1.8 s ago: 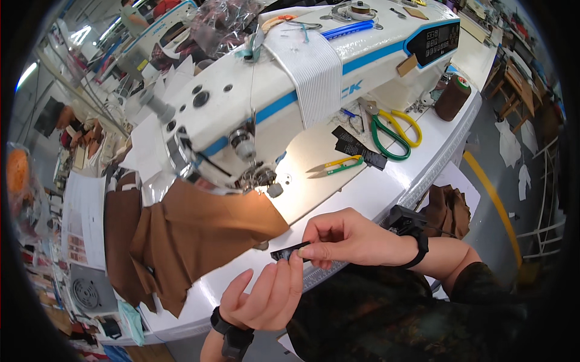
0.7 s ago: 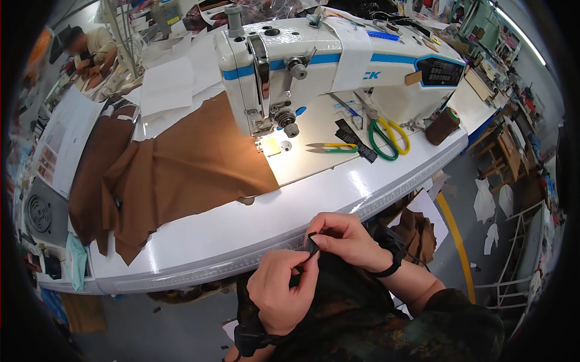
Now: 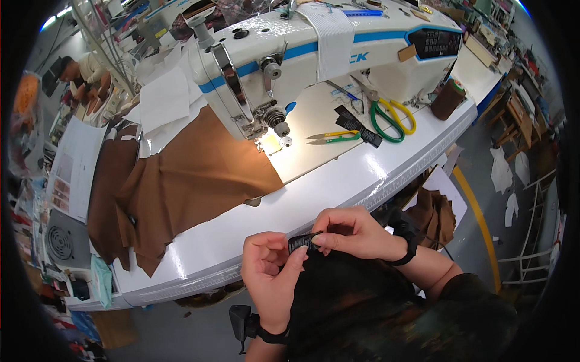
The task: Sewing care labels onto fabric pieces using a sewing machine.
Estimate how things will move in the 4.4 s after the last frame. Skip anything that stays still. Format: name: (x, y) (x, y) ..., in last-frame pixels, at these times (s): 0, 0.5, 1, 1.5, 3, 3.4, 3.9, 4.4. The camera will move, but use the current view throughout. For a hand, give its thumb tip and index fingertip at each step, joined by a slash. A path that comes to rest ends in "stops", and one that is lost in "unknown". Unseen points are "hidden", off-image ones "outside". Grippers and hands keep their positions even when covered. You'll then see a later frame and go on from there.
black care label: (302, 243) (302, 242) (303, 242) (298, 240) (298, 232) (298, 233) (290, 229) (282, 231)
yellow and green thread snips: (336, 137) (336, 137) (336, 137) (336, 137) (336, 137) (336, 137) (336, 137) (324, 198)
left hand: (303, 248)/(282, 239) (296, 245)/(286, 233) (295, 244)/(288, 235) (288, 241)/(284, 238) (290, 235)/(287, 232) (290, 236)/(286, 232) (283, 230)/(280, 229) (268, 229)/(269, 231)
right hand: (316, 241)/(314, 241) (312, 242)/(311, 242) (313, 240)/(315, 236) (309, 237)/(314, 232) (309, 229)/(308, 225) (307, 230)/(308, 226) (326, 174)/(325, 164) (328, 197)/(324, 199)

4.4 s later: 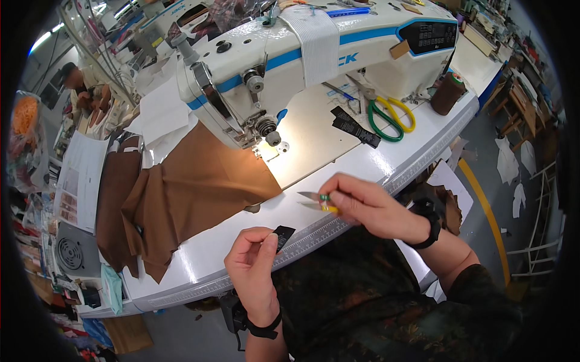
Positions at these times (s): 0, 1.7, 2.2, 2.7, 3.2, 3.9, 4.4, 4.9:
black care label: (284, 235) (301, 231) (262, 199) (267, 184) (265, 189) (263, 195) (268, 186) (269, 185)
yellow and green thread snips: (324, 202) (315, 225) (333, 146) (335, 133) stops
left hand: (270, 234)/(271, 236) (290, 230)/(290, 228) (255, 198)/(254, 198) (258, 183)/(252, 183) (250, 188)/(245, 186) (257, 194)/(253, 193) (255, 181)/(255, 184) (253, 182)/(250, 184)
right hand: (328, 200)/(324, 202) (320, 230)/(320, 240) (338, 160)/(344, 145) (310, 190)/(284, 179) (288, 181)/(292, 174) (293, 212)/(304, 204) (307, 201)/(287, 189) (305, 200)/(289, 187)

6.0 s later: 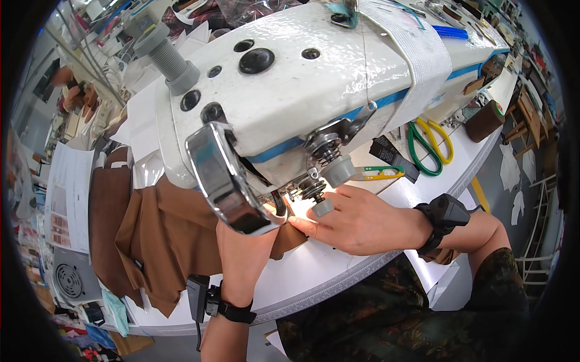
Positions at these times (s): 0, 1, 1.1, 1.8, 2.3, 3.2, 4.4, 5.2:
brown fabric piece: (186, 231) (186, 231) (186, 231) (187, 231) (191, 227) (188, 226) (173, 221) (173, 216)
left hand: (276, 213)/(271, 215) (276, 212)/(267, 214) (275, 212)/(267, 215) (276, 215)/(271, 217) (266, 250)/(274, 235) (270, 254)/(281, 226) (255, 233)/(272, 224) (257, 230)/(271, 221)
right hand: (327, 233)/(305, 218) (328, 236)/(310, 222) (327, 236)/(306, 221) (325, 231)/(299, 217) (324, 233)/(302, 217) (325, 228)/(298, 216) (328, 222)/(335, 218) (327, 220)/(335, 215)

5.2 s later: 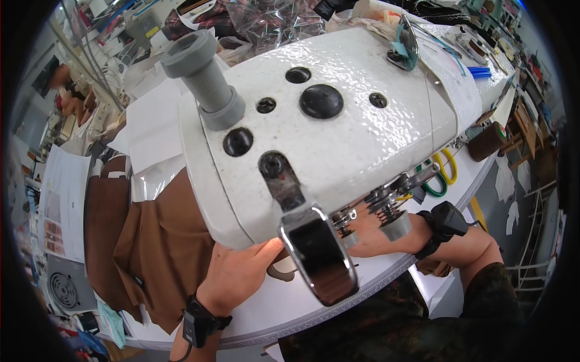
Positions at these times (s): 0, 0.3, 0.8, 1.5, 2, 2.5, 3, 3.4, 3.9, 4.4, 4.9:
black care label: hidden hidden hidden hidden (274, 225) (293, 282) (310, 275) (327, 275) (321, 283) (300, 276) (300, 272)
brown fabric piece: (184, 240) (183, 240) (184, 241) (177, 239) (188, 242) (220, 258) (225, 256) (222, 253) (220, 254) (203, 258) (201, 262)
left hand: (266, 249)/(281, 241) (261, 251)/(278, 243) (261, 248)/(286, 231) (259, 242)/(269, 233) (247, 255)/(272, 235) (261, 306)/(274, 295) (294, 308)/(303, 287) (317, 305)/(322, 283) (328, 316)/(326, 302) (298, 306)/(290, 296) (151, 282)/(139, 280)
right hand: (336, 240)/(344, 234) (335, 226)/(338, 219) (333, 224)/(341, 217) (339, 231)/(340, 224) (342, 250)/(344, 240) (337, 284)/(322, 277) (339, 288)/(323, 281) (347, 286)/(337, 279) (344, 284)/(327, 275) (340, 286)/(316, 283) (339, 281)/(316, 276)

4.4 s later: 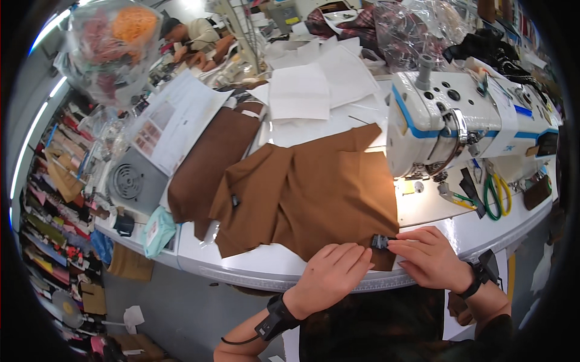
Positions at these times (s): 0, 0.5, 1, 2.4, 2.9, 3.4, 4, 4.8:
black care label: (380, 242) (381, 239) (382, 238) (370, 240) (335, 171) (345, 171) (377, 235) (381, 236)
brown fabric piece: (313, 197) (309, 200) (309, 199) (315, 193) (279, 181) (294, 176) (326, 195) (328, 196)
left hand: (367, 267)/(368, 252) (240, 206)/(230, 199) (219, 199)/(223, 193) (311, 251)/(312, 226) (195, 176)/(193, 180) (339, 206)/(343, 193) (360, 265)/(371, 246) (368, 260)/(376, 238)
right hand: (403, 264)/(392, 249) (404, 260)/(394, 243) (406, 259)/(396, 244) (393, 267)/(381, 248) (397, 265)/(390, 240) (398, 269)/(390, 244) (394, 262)/(390, 238) (411, 250)/(408, 235)

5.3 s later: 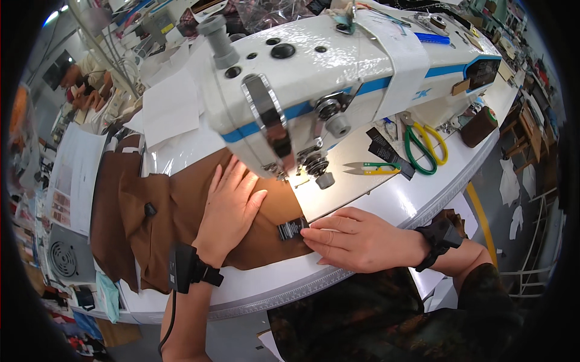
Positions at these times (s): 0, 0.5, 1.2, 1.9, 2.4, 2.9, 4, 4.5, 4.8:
black care label: (292, 229) (292, 214) (291, 214) (291, 213) (295, 212) (299, 209) (304, 211) stops
brown fabric piece: (201, 206) (203, 214) (206, 200) (208, 200) (209, 206) (209, 215) (202, 221) stops
yellow and green thread snips: (375, 168) (375, 168) (375, 168) (375, 168) (365, 168) (346, 177) (338, 178) (337, 183) (334, 186)
left hand: (263, 196)/(259, 177) (258, 186)/(257, 176) (261, 212)/(262, 208) (263, 214)/(265, 209) (282, 222)/(285, 211) (289, 230)/(298, 217) (285, 237)/(300, 219) stops
right hand: (324, 262)/(311, 240) (330, 249)/(316, 223) (325, 232)/(296, 215) (320, 231)/(292, 214) (382, 188)/(373, 166) (376, 181)/(364, 165) (336, 197)/(326, 186) stops

